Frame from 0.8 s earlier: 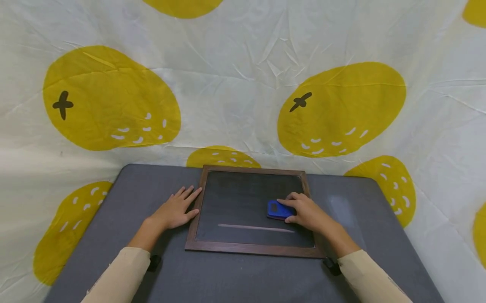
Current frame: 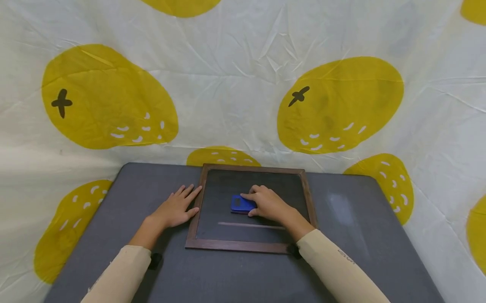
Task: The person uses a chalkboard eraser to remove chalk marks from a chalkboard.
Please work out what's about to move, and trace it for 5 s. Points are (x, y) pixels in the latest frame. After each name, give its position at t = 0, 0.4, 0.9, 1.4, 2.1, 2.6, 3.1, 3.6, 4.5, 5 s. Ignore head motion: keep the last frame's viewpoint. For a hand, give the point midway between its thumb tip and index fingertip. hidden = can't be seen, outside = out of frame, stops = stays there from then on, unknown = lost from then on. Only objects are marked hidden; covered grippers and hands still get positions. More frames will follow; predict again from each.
blue chalkboard eraser: (245, 205) (221, 203) (213, 202) (215, 203) (245, 207) (269, 207) (287, 208) (290, 207) (292, 227) (291, 231)
right hand: (248, 206) (225, 205) (217, 204) (220, 205) (251, 209) (274, 209) (294, 210) (297, 209) (298, 229) (298, 234)

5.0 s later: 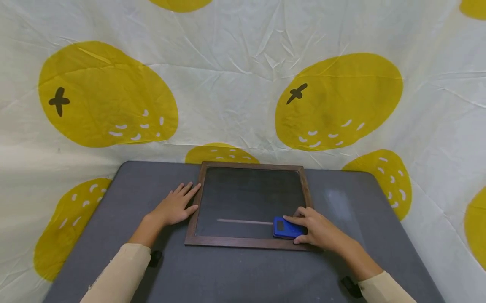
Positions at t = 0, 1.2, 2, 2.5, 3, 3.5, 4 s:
blue chalkboard eraser: (288, 228) (261, 224) (216, 216) (209, 213) (208, 223) (218, 227) (244, 228)
right hand: (294, 231) (265, 226) (220, 218) (213, 216) (212, 226) (223, 229) (249, 231)

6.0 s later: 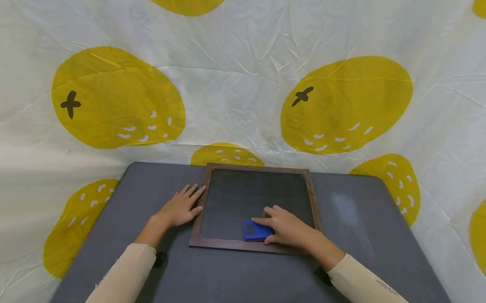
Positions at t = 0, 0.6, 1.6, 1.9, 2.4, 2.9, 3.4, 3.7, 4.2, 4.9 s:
blue chalkboard eraser: (258, 231) (221, 228) (220, 225) (234, 222) (257, 219) (282, 214) (293, 211) (293, 210) (292, 211) (294, 198)
right hand: (262, 233) (225, 231) (225, 227) (239, 225) (262, 222) (288, 216) (299, 212) (299, 212) (299, 213) (303, 201)

